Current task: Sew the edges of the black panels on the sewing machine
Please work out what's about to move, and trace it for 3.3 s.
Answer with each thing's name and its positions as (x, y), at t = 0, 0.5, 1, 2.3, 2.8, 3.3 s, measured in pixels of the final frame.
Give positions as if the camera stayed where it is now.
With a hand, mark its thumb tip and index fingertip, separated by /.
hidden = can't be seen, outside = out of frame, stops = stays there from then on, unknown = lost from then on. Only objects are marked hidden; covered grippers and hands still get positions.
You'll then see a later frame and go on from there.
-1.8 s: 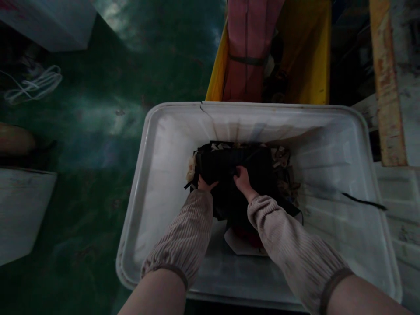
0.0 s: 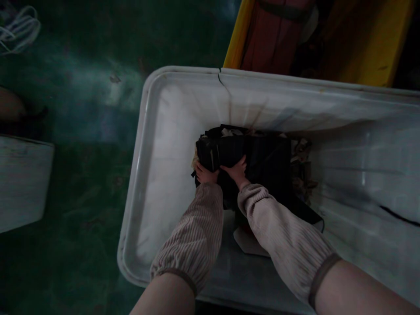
stack of black panels: (221, 153) (227, 152) (225, 154) (248, 132) hidden hidden
right hand: (223, 167)/(245, 156) (232, 164)/(246, 153) (232, 167)/(246, 155) (261, 163)/(283, 150) unknown

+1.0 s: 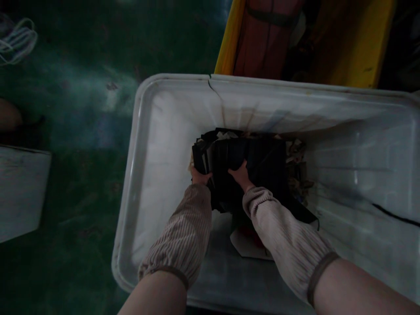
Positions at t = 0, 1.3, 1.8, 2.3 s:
stack of black panels: (221, 157) (239, 136) hidden hidden
right hand: (228, 169)/(242, 158) (252, 166)/(274, 152) unknown

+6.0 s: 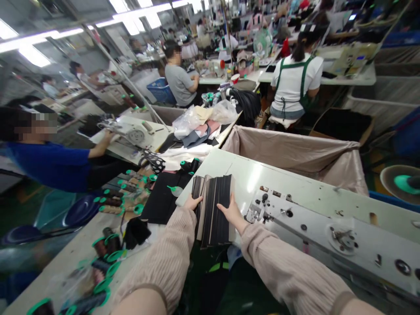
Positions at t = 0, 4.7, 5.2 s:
left hand: (205, 194)/(196, 191) (199, 158)/(206, 158) (199, 190)/(205, 188)
right hand: (219, 202)/(231, 189) (212, 205)/(209, 197) (224, 198)/(233, 186)

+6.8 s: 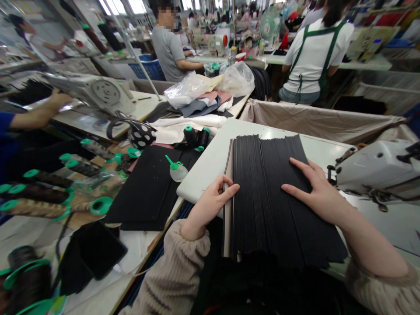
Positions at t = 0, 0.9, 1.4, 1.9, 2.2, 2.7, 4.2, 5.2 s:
stack of black panels: (276, 199) (280, 200) (279, 199) (280, 197) (280, 198) (281, 197) (285, 197) (284, 196)
left hand: (238, 185)/(234, 188) (240, 186)/(237, 192) (233, 188)/(236, 187) (242, 188)/(238, 189) (241, 188)/(238, 189) (246, 188)/(241, 191) (252, 191)/(248, 194) (248, 190)/(248, 194)

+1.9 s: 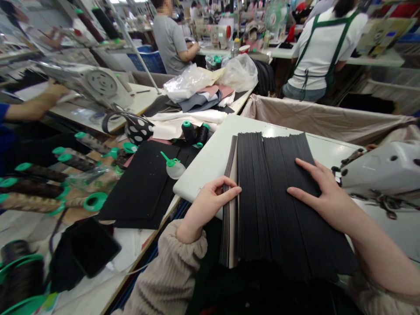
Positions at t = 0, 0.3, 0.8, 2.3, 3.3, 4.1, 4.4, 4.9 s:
left hand: (240, 189)/(237, 191) (239, 189)/(236, 190) (244, 190)/(239, 192) (251, 193)/(246, 197) (246, 192)/(247, 196) (250, 193)/(247, 191) (245, 192)/(247, 193) (246, 190)/(246, 183)

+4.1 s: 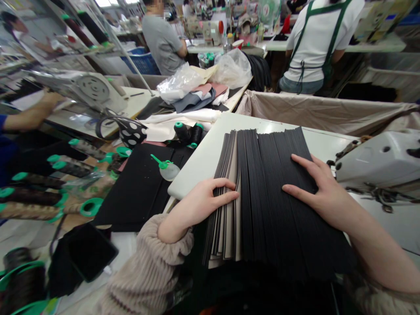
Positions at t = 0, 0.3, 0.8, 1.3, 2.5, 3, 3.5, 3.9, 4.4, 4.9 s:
left hand: (238, 193)/(236, 191) (234, 192)/(236, 193) (235, 191)/(236, 183) (245, 191)/(237, 194) (249, 192)/(237, 193) (240, 191)/(236, 191) (241, 188)/(244, 186) (254, 192)/(243, 187) (247, 191)/(242, 184) (255, 191)/(243, 187)

